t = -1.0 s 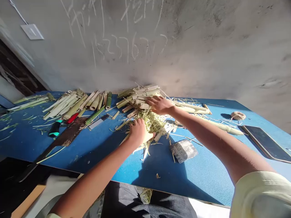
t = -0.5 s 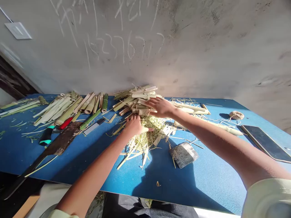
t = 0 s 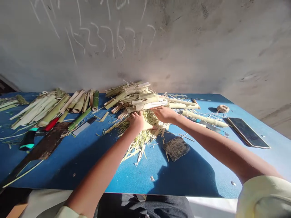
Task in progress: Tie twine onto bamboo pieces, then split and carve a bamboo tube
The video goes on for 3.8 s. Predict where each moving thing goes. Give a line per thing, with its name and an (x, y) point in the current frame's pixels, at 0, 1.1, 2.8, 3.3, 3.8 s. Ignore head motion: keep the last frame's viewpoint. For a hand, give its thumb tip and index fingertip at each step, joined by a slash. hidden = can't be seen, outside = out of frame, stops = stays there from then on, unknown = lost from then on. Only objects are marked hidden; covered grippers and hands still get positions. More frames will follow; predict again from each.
bunch of thin bamboo shavings: (140, 134) (121, 175) (74, 217) outside hidden
left hand: (151, 123)/(139, 111) (138, 154)/(122, 118) outside/(94, 215) unknown
right hand: (155, 113)/(150, 109) (172, 122)/(172, 121) unknown

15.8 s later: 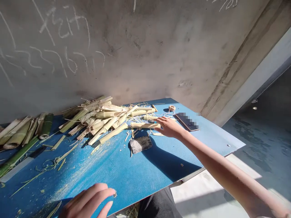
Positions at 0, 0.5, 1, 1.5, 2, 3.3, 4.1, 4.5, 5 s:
sandpaper piece, dark with tan back: (140, 144) (144, 144) (127, 157) (119, 168) hidden (173, 143) (117, 164) (126, 153) (111, 169)
pale peeled bamboo tube: (145, 125) (145, 125) (145, 125) hidden hidden hidden (119, 164) (114, 172) (113, 176)
right hand: (155, 128)/(153, 122) (137, 115)/(139, 113) (139, 104)/(142, 103) (87, 125)/(90, 121) outside (169, 147)/(175, 137) (120, 168)/(111, 161) (121, 167)/(118, 157) (114, 177)/(109, 165)

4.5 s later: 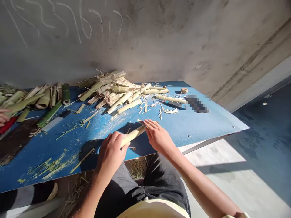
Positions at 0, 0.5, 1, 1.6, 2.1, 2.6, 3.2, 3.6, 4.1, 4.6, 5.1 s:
sandpaper piece, dark with tan back: (142, 123) (129, 133) (126, 134) (133, 129) (161, 107) (159, 94) (159, 94) (159, 94) (146, 108) (150, 103) (150, 103)
pale peeled bamboo tube: (133, 135) (133, 136) (135, 136) (135, 137) (136, 136) (127, 136) (123, 127) (120, 131) (128, 136) (128, 134) (133, 135)
black and blue utility knife: (175, 104) (175, 104) (175, 104) (175, 104) (175, 104) (170, 104) (174, 96) (163, 104) (161, 109) (145, 120) (140, 123)
left hand: (125, 141)/(126, 138) (123, 145)/(120, 148) (126, 144)/(123, 147) (129, 141)/(127, 142) (128, 142)/(127, 138) (110, 135)/(110, 133) (122, 104)/(119, 111) (119, 112)/(116, 109) (129, 113)/(126, 109) (129, 113)/(128, 113) (132, 113)/(133, 113)
right hand: (140, 131)/(135, 124) (135, 137)/(129, 129) (134, 137)/(127, 129) (137, 134)/(133, 127) (163, 108)/(162, 111) (170, 103)/(172, 102) (175, 96)/(175, 97) (162, 106)/(162, 104) (151, 107)/(154, 110) (142, 121)/(146, 120) (137, 125)/(138, 122)

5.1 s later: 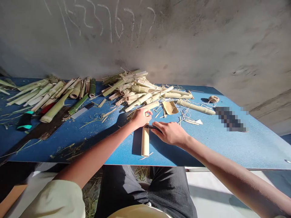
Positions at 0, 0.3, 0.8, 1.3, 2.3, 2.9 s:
pale peeled bamboo tube: (145, 138) (145, 137) (144, 136) (144, 133) (145, 128) (147, 128)
black and blue utility knife: (156, 128) (153, 128) (153, 130) (152, 125) (151, 147) (153, 119)
right hand: (152, 130)/(154, 127) (151, 132)/(154, 130) (151, 135)/(153, 131) (149, 128)/(152, 126) (149, 152)/(153, 148) (152, 121)/(156, 120)

